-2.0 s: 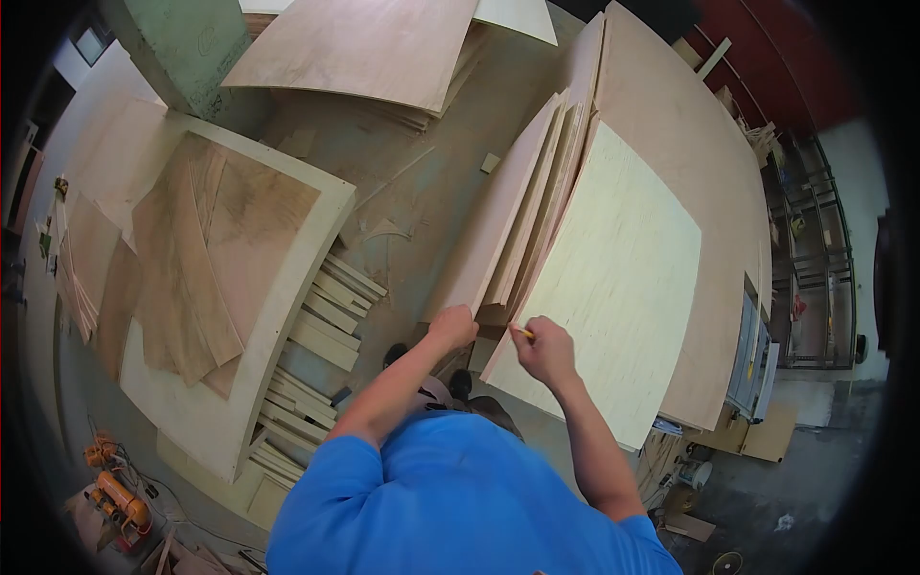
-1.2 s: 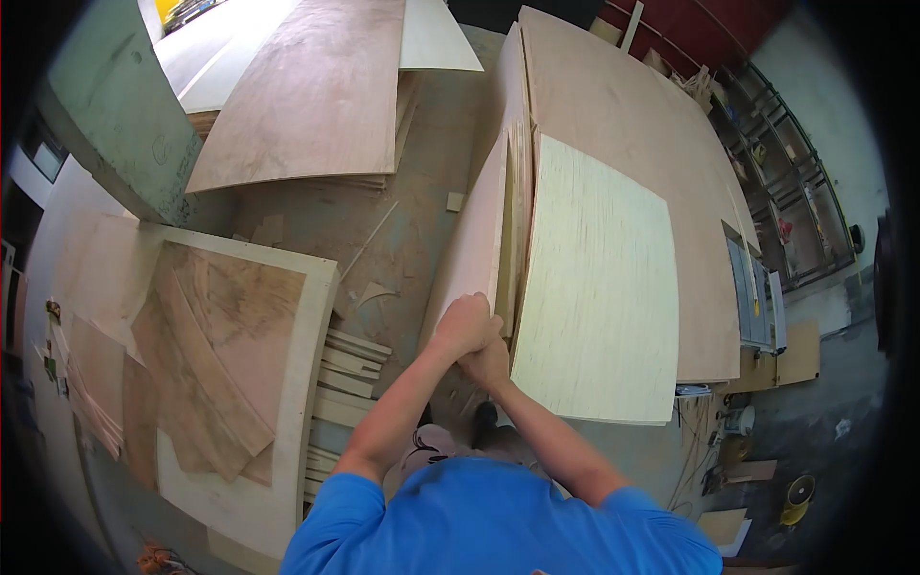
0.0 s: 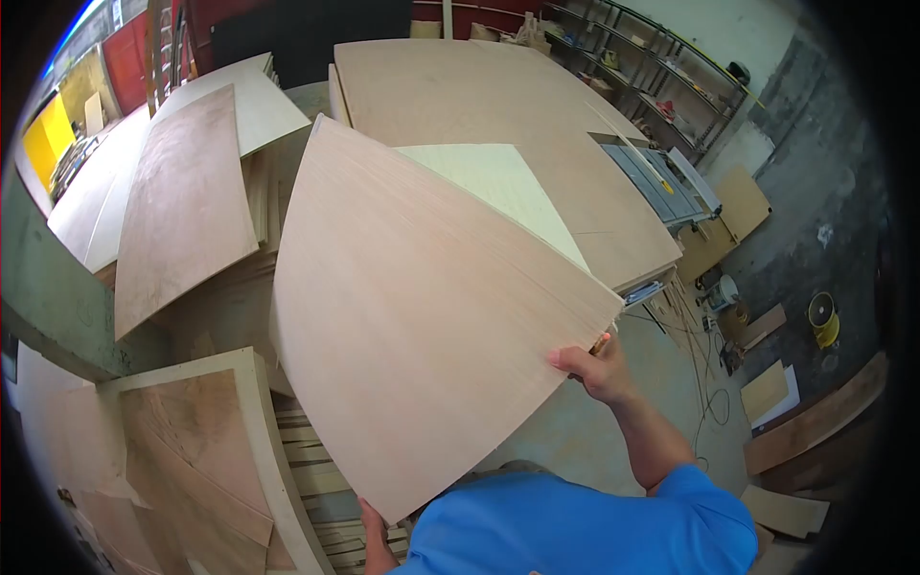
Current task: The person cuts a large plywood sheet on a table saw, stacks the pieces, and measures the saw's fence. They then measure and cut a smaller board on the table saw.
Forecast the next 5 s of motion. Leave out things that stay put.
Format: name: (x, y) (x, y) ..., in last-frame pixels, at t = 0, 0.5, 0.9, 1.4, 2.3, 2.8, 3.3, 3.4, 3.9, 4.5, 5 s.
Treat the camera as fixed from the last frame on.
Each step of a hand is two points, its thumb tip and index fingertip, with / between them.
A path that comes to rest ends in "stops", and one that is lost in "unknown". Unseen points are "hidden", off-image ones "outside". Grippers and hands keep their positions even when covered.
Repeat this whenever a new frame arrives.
pale plywood panel: (424, 309) (500, 330) (561, 296) (588, 267) (565, 221) stops
yellow and black tape measure: hidden hidden hidden hidden (685, 245) (691, 263) (697, 283) (696, 285) (669, 303) (665, 311) (657, 299)
yellow pencil: (598, 345) (674, 370) (693, 376) (705, 310) (694, 296) hidden hidden hidden (692, 232) (670, 243) (671, 239)
left hand: (358, 493)/(377, 498) (427, 466)/(416, 489) (568, 408)/(558, 428) (646, 342)/(637, 358) (660, 296)/(649, 302) (696, 359)/(683, 365) (706, 286)/(692, 286) (707, 287)/(690, 287) (672, 307)/(659, 306) (654, 300)/(655, 305) (648, 285)/(649, 289)
right hand: (555, 353)/(553, 334) (677, 412)/(669, 419) (686, 370)/(682, 379) (699, 307)/(699, 313) (695, 294)/(694, 301) (648, 256)/(645, 251) (687, 288)/(682, 295) (694, 287)/(689, 297) (694, 240)/(695, 239) (667, 244)/(664, 248) (669, 242)/(667, 247)

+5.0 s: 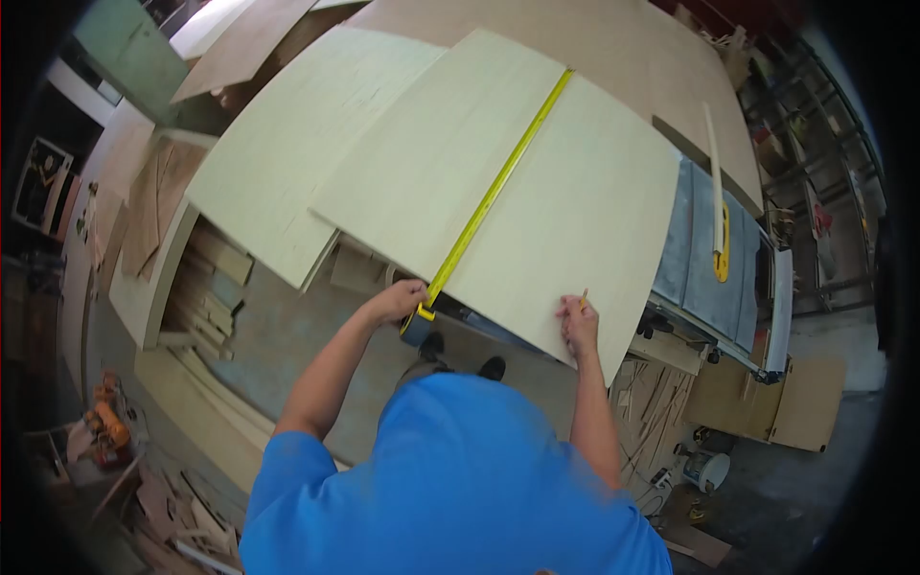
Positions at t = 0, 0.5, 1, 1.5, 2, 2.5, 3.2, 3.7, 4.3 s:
pale plywood panel: (510, 187) (510, 187) (510, 187) (510, 187) (510, 187) (510, 187) (510, 187) (521, 207) (539, 323)
yellow and black tape measure: (418, 325) (407, 324) (406, 324) (404, 324) (406, 324) (408, 325) (280, 216) (267, 199) (267, 199)
yellow pencil: (584, 298) (583, 297) (584, 298) (585, 297) (584, 298) (584, 301) (564, 376) (582, 407) (570, 542)
left hand: (428, 297)/(425, 303) (420, 299)/(418, 305) (422, 300)/(421, 305) (421, 300)/(420, 304) (422, 299)/(422, 305) (422, 291)/(425, 306) (286, 172)/(252, 167) (343, 152)/(318, 159) (354, 303)/(334, 316)
right hand: (571, 297)/(563, 300) (571, 295)/(562, 298) (571, 295)/(563, 299) (572, 295)/(563, 299) (572, 294)/(563, 298) (572, 295)/(564, 299) (558, 366)/(542, 375) (577, 392)/(563, 397) (566, 531)/(560, 532)

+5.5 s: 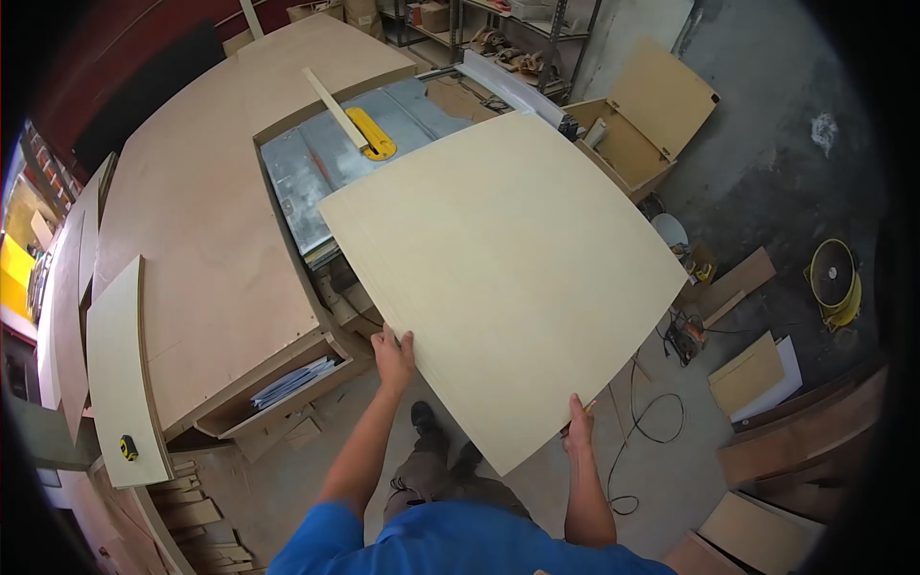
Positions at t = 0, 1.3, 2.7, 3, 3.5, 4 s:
pale plywood panel: (510, 273) (493, 252) (447, 182) (441, 179) (421, 170) (403, 143)
yellow pencil: hidden hidden (474, 251) (517, 228) hidden hidden
left hand: (409, 334)/(389, 321) (386, 281)/(362, 271) (331, 191)/(316, 190) (383, 242)/(361, 226) (404, 276)/(390, 254) (370, 212)/(355, 197)
right hand: (573, 396)/(569, 401) (546, 353)/(548, 358) (461, 246)/(465, 261) (503, 232)/(506, 229) (540, 193)/(531, 175) (494, 147)/(487, 134)

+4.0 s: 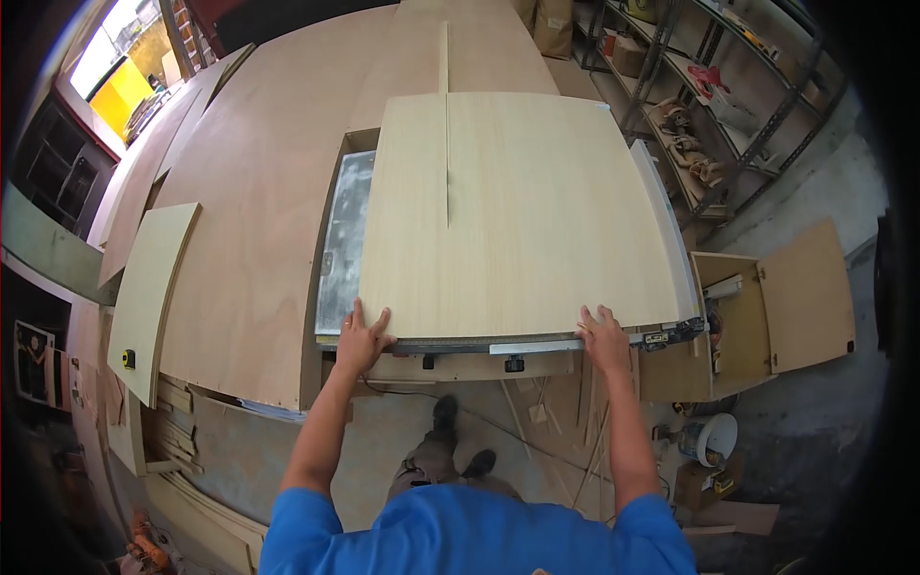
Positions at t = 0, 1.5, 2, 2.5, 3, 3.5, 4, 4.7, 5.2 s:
pale plywood panel: (517, 208) (522, 202) (515, 201) (497, 181) (502, 133) (524, 120) (506, 144) (433, 305) (210, 439)
narrow plywood offcut: hidden hidden hidden hidden (412, 151) (405, 127) stops
yellow pencil: hidden (570, 311) (574, 309) (591, 298) (579, 231) hidden hidden (567, 442) (404, 534)
left hand: (393, 341)/(386, 312) (393, 327)/(385, 297) (395, 329)/(386, 297) (400, 302)/(388, 273) (403, 233)/(391, 210) (382, 283)/(366, 265) (406, 374)/(411, 377) (351, 331)/(366, 305) (213, 513)/(206, 483)
right hand: (582, 333)/(585, 310) (584, 320)/(587, 307) (580, 322)/(583, 300) (592, 293)/(592, 274) (583, 229)/(581, 213) (605, 189)/(607, 197) (628, 192)/(620, 193) (584, 414)/(580, 413) (389, 513)/(386, 516)

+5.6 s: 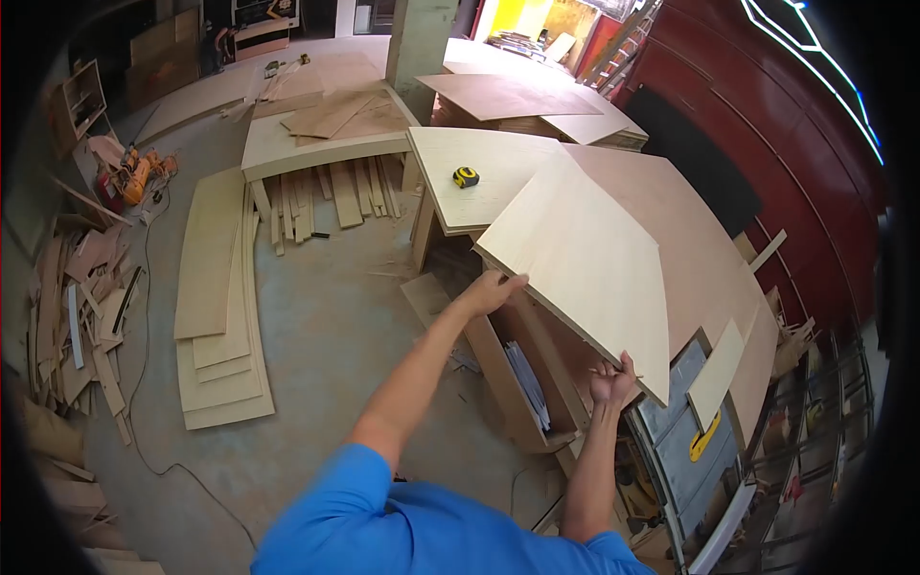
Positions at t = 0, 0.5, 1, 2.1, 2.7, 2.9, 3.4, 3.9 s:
pale plywood panel: (589, 259) (542, 250) (543, 228) (499, 159) (497, 172) (497, 166) (499, 162) (495, 152)
stack of pale plywood panels: (474, 170) (474, 170) (474, 170) (474, 170) hidden hidden hidden (496, 174)
yellow and black tape measure: (466, 177) (466, 177) (469, 179) (455, 169) (454, 158) (510, 189) (535, 254) (535, 254)
yellow pencil: (618, 374) (552, 352) (534, 309) (420, 198) (453, 147) (447, 172) (429, 245) hidden
left hand: (521, 289)/(517, 282) (430, 221)/(426, 211) (463, 178)/(480, 166) (440, 122)/(431, 123) (433, 126)/(429, 137) (433, 126)/(430, 137) (436, 128)/(430, 140) (432, 117)/(420, 127)
right hand: (624, 355)/(621, 361) (551, 339)/(549, 342) (529, 301)/(528, 304) (445, 195)/(431, 199) (447, 138)/(469, 142) (500, 171)/(517, 179) (469, 240)/(454, 250) (455, 193)/(456, 203)

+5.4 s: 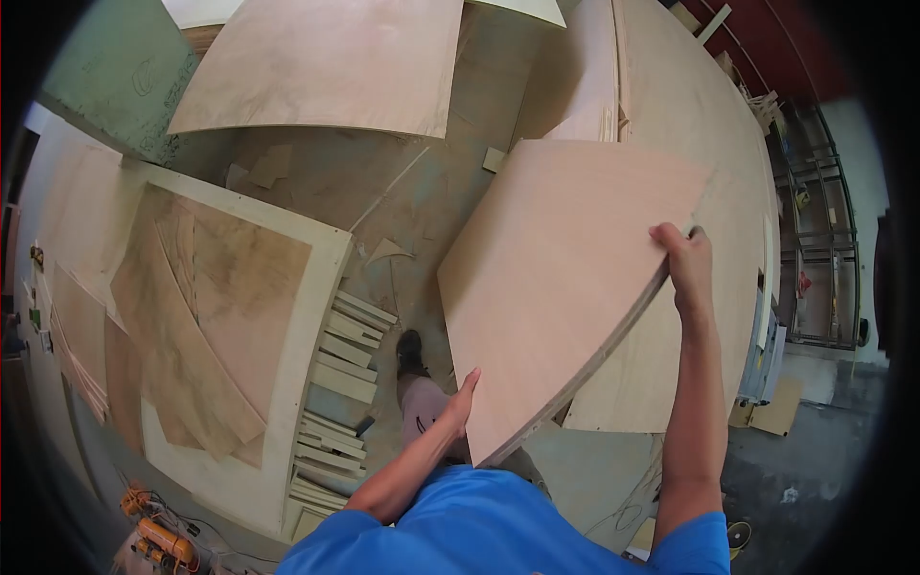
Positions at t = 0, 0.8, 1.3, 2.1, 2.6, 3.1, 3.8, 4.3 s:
pale plywood panel: (561, 280) (517, 237) stops
stack of pale plywood panels: (575, 295) (554, 252) (561, 248) stops
yellow pencil: hidden hidden (604, 439) (601, 444) (599, 448) (562, 296) hidden hidden
long reddish plywood sheet: (331, 60) (331, 60) (331, 60) (331, 60) (331, 60) outside (387, 101) (392, 194)
left hand: (478, 369)/(496, 380) (547, 293)/(527, 280) (538, 306)/(524, 303) (483, 377)/(475, 364) (402, 136)/(401, 140) (397, 108)/(401, 111) (175, 348)/(192, 324) (167, 458)/(177, 430)
right hand: (661, 228)/(670, 233) (611, 367)/(615, 380) (599, 440)/(594, 446) (581, 454)/(576, 459) (596, 442)/(589, 452) (544, 294)/(538, 307) (516, 369)/(513, 383) (502, 486)/(491, 483)

